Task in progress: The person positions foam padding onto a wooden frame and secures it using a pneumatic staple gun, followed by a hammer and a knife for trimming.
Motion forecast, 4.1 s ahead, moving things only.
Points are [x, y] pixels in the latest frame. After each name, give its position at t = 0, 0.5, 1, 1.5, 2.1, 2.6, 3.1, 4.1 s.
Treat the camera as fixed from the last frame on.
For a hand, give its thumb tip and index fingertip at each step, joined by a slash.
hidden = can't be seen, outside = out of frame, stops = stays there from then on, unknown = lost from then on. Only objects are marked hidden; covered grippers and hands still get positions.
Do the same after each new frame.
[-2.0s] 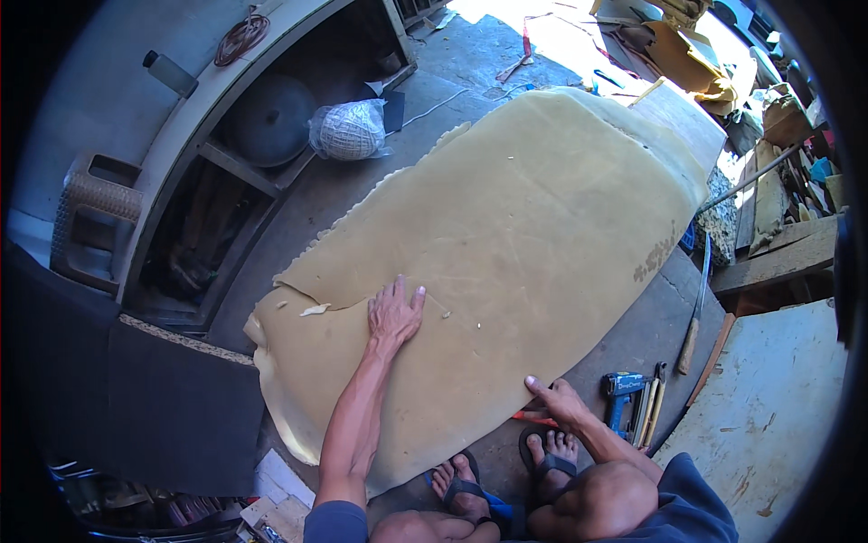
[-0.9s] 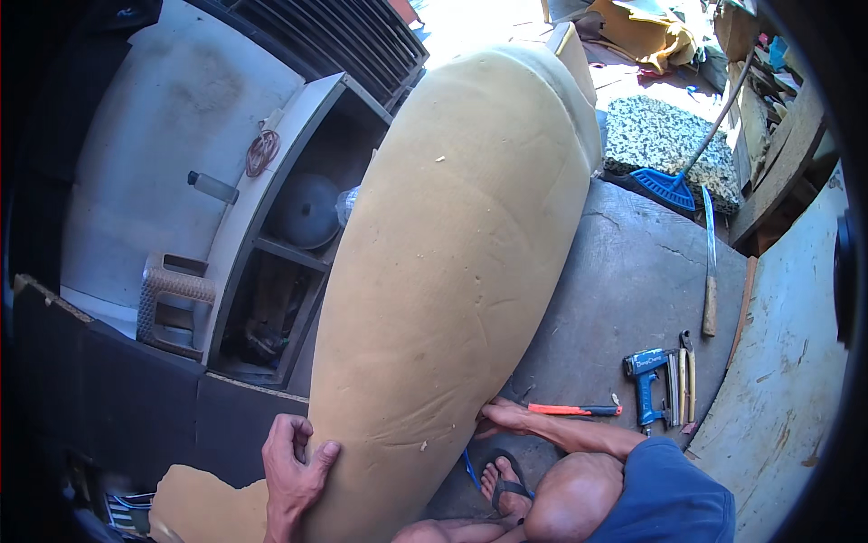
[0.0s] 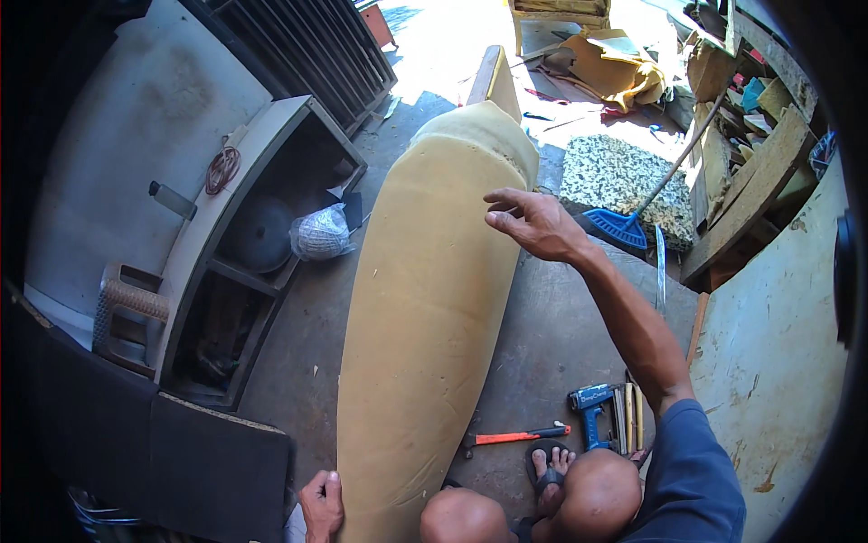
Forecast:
yellow foam padding sheet: [423, 319] [436, 274] [445, 259] [412, 186] [432, 245] [483, 268] [463, 256] [462, 204]
wooden frame panel: [494, 81] [506, 65] [516, 79] [509, 99] [562, 118] [547, 112] [523, 99] [531, 105]
left hand: [331, 477]/[333, 485] [356, 483]/[349, 471] [371, 256]/[415, 277] [338, 104]/[325, 148] [357, 214]/[351, 224] [451, 304]/[446, 317] [439, 305]/[435, 308] [491, 117]/[471, 136]
right hand: [491, 217]/[490, 203] [454, 111]/[463, 114] [463, 118]/[484, 129] [473, 136]/[480, 137] [517, 144]/[530, 150] [498, 118]/[501, 122] [426, 280]/[431, 265] [420, 277]/[429, 269]

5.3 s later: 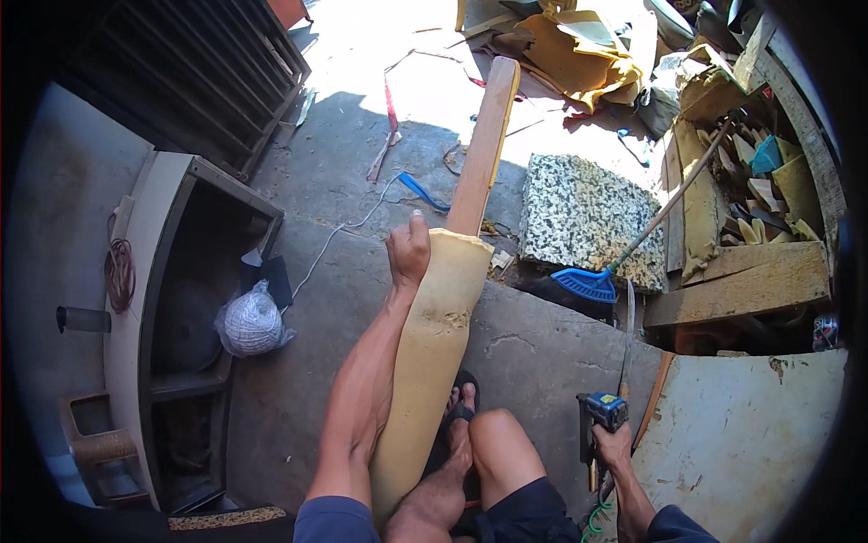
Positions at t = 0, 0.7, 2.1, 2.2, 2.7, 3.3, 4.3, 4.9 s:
yellow foam padding sheet: [427, 353] [435, 357] [448, 375] [448, 379] [416, 372] [376, 408] [441, 397] [441, 413]
wooden frame panel: [484, 143] [485, 149] [493, 154] [490, 156] [497, 148] [489, 147] [499, 154] [497, 154]
blue pneumatic staple gun: [602, 418] [525, 236] [529, 260] [525, 275] [524, 269] [498, 272] [532, 327] [524, 357]
left hand: [414, 209]/[422, 237] [425, 211]/[431, 240] [433, 209]/[447, 236] [434, 210]/[445, 237] [375, 288]/[348, 289] [482, 333]/[400, 313] [434, 307]/[430, 332] [436, 306]/[435, 329]
right hand: [597, 426]/[599, 424] [523, 264]/[518, 243] [519, 285]/[509, 260] [528, 300]/[518, 279] [524, 293]/[519, 278] [518, 296]/[530, 296] [529, 351]/[526, 330] [526, 378]/[526, 363]

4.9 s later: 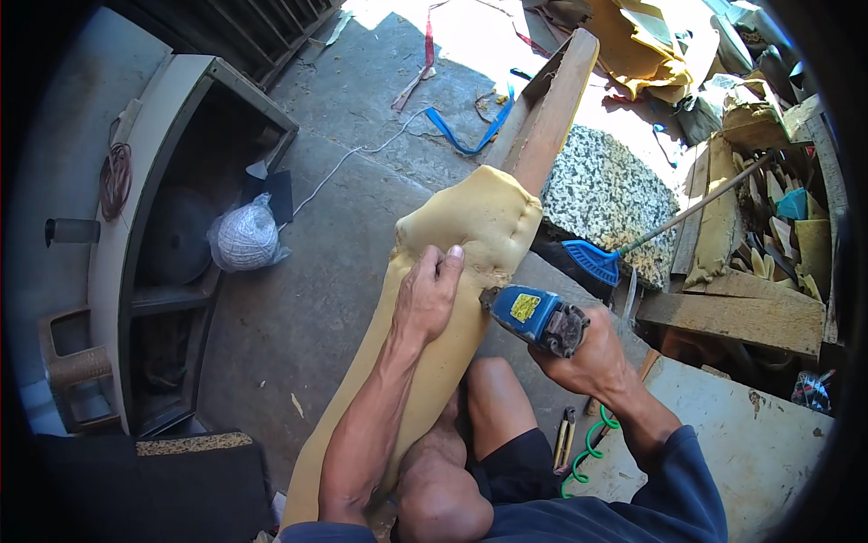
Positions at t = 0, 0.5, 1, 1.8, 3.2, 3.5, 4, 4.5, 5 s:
yellow foam padding sheet: [437, 360] [438, 365] [436, 362] [398, 331] [425, 334] [422, 337] [422, 335] [441, 283] [448, 286]
wooden frame panel: [549, 111] [546, 117] [542, 114] [543, 103] [556, 118] [555, 116] [554, 117] [534, 45] [539, 43]
blue pneumatic staple gun: [537, 319] [528, 344] [515, 363] [537, 255] [515, 388] [504, 386] [487, 415] [528, 251] [533, 282]
left hand: [455, 248]/[446, 272] [458, 250]/[448, 275] [458, 251]/[446, 277] [319, 328]/[313, 329] [410, 375]/[401, 378] [413, 380]/[405, 382] [411, 377]/[404, 382] [430, 269]/[420, 290] [430, 278]/[426, 299]
right hand: [535, 341]/[537, 326] [521, 370]/[525, 350] [515, 382]/[523, 361] [539, 280]/[541, 275] [509, 411]/[516, 388] [500, 409]/[513, 390] [485, 428]/[489, 403] [521, 276]/[517, 256] [535, 309]/[533, 289]

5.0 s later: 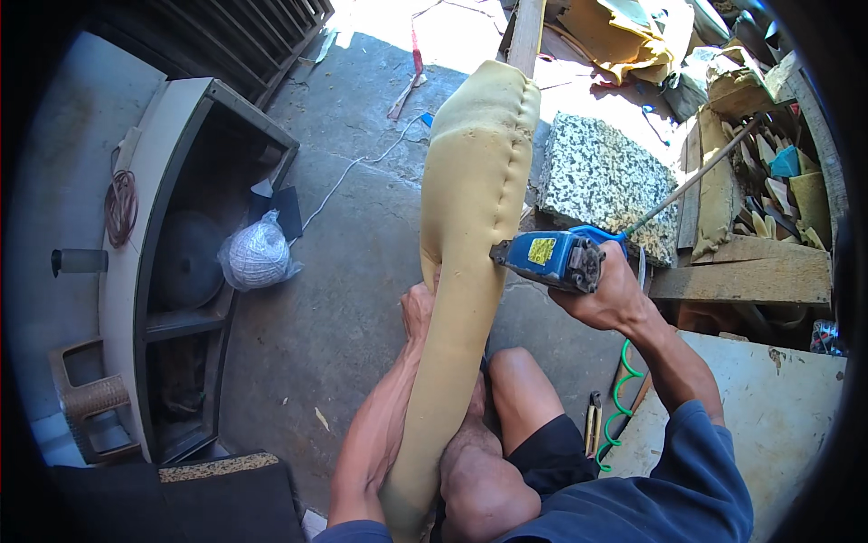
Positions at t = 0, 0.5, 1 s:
blue pneumatic staple gun: [549, 259] [539, 282] [541, 307]
right hand: [555, 285]/[551, 266] [543, 308]/[548, 299] [545, 331]/[545, 320]

